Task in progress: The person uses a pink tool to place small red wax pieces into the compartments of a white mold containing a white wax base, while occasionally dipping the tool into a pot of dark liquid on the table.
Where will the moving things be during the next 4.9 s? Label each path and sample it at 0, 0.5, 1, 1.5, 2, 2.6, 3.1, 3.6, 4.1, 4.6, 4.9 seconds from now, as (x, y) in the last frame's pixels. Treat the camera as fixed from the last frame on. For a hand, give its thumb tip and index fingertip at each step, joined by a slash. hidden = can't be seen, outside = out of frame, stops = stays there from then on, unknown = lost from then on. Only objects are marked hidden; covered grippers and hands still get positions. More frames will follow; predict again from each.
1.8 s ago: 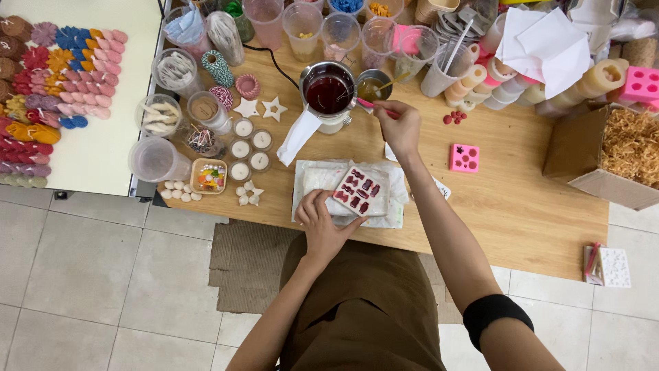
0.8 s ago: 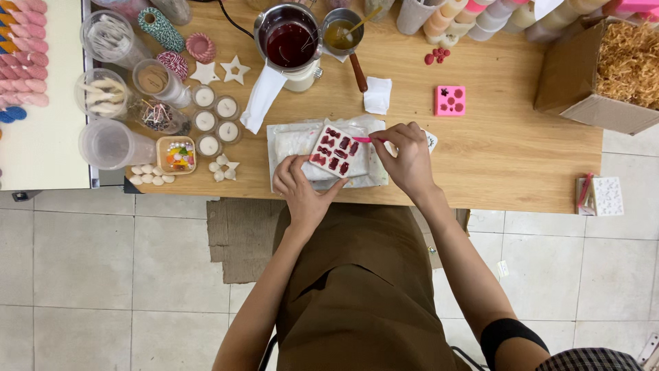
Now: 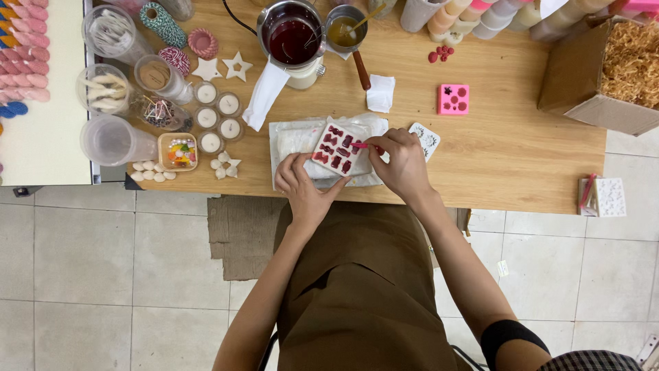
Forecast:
pink plastic tool: (369, 146) (372, 141) (372, 144) (372, 145) (373, 145) (372, 147) (364, 120) (327, 34) (331, 39) (372, 54) (385, 125)
right hand: (372, 149)/(369, 145) (375, 143)/(375, 139) (377, 146)/(375, 144) (377, 146)/(377, 144) (377, 148)/(375, 145) (375, 150)/(374, 146) (369, 120)/(369, 115) (331, 39)/(326, 31) (340, 46)/(332, 39) (372, 57)/(372, 50) (388, 125)/(388, 122)

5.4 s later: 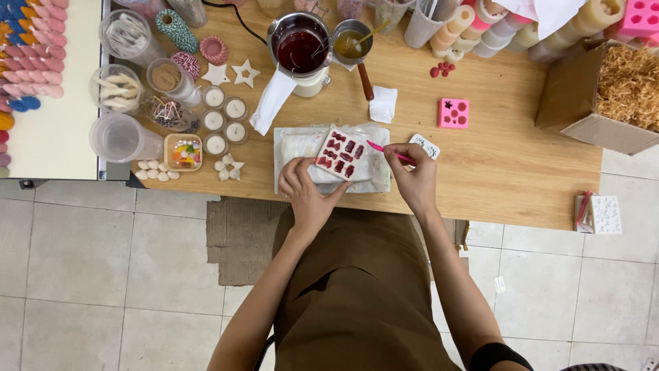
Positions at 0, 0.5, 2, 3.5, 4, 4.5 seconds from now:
pink plastic tool: (387, 151) (364, 170) (367, 171) (364, 174) (357, 90) (331, 60)
right hand: (387, 151)/(387, 150) (366, 170)/(366, 164) (368, 172)/(367, 166) (367, 175)/(364, 168) (358, 93)/(356, 84) (337, 67)/(330, 59)

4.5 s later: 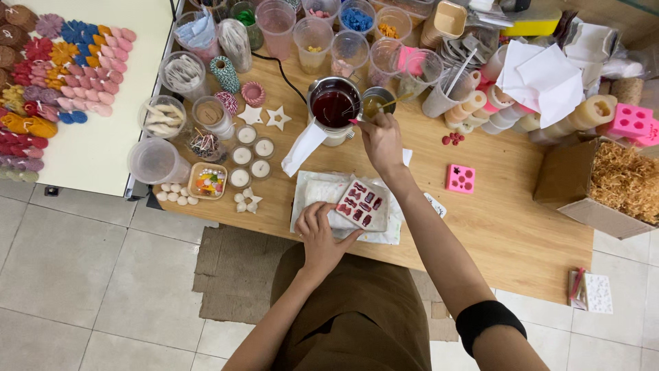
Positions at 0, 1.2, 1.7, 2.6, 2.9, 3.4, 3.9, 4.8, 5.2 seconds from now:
pink plastic tool: (359, 123) (376, 216) (372, 217) (378, 219) stops
right hand: (364, 129)/(359, 122) (379, 219)/(378, 211) (375, 221)/(374, 213) stops

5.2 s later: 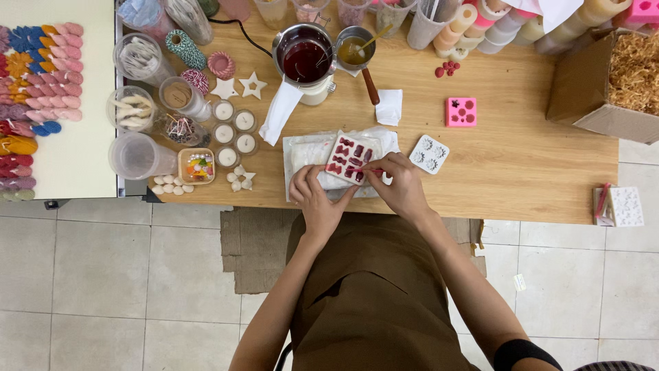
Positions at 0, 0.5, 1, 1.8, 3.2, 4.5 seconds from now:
pink plastic tool: (367, 170) (367, 171) (368, 172) (349, 69) (366, 141) (379, 158)
right hand: (369, 173)/(366, 167) (370, 174)/(366, 168) (370, 175)/(367, 168) (351, 72)/(348, 65) (364, 142)/(365, 137) (379, 158)/(377, 155)

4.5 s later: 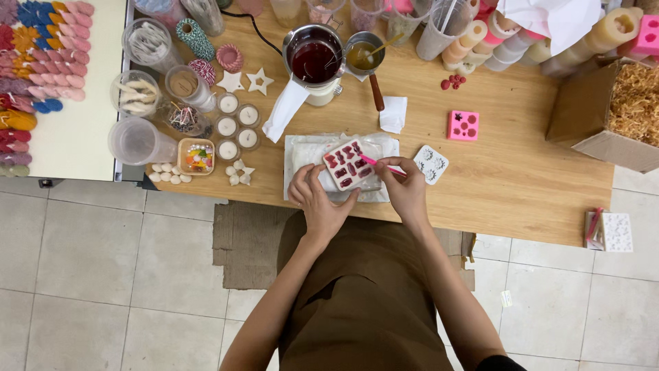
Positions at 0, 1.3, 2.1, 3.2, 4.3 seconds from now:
pink plastic tool: (382, 166) (408, 167) (386, 167) (358, 173) (360, 171)
left hand: (357, 191)/(321, 166) (342, 203)/(349, 147) (345, 202)/(361, 156) stops
right hand: (383, 166)/(381, 163) (410, 170)/(410, 166) (388, 170)/(391, 170) (363, 175)/(358, 177) (364, 176)/(360, 177)

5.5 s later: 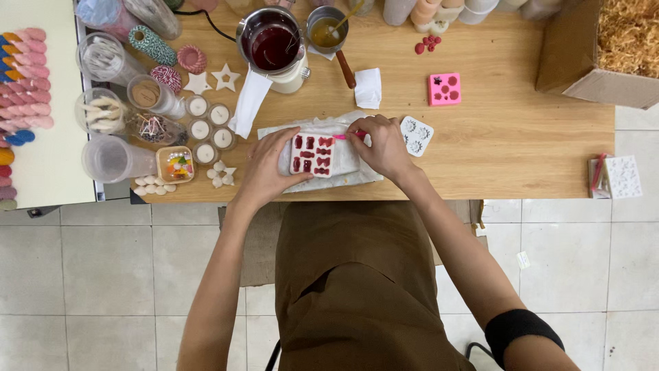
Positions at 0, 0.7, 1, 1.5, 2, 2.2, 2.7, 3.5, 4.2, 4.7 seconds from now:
pink plastic tool: (349, 136) (350, 135) (349, 136) (347, 138) (350, 139) (352, 139) (353, 124) (300, 53) (307, 53) (313, 56)
right hand: (351, 136)/(354, 136) (351, 135)/(354, 135) (351, 135)/(354, 136) (347, 137)/(350, 136) (348, 139)/(350, 138) (351, 139)/(353, 137) (357, 123)/(353, 123) (313, 59)/(301, 51) (324, 61)/(310, 52) (327, 64)/(318, 56)

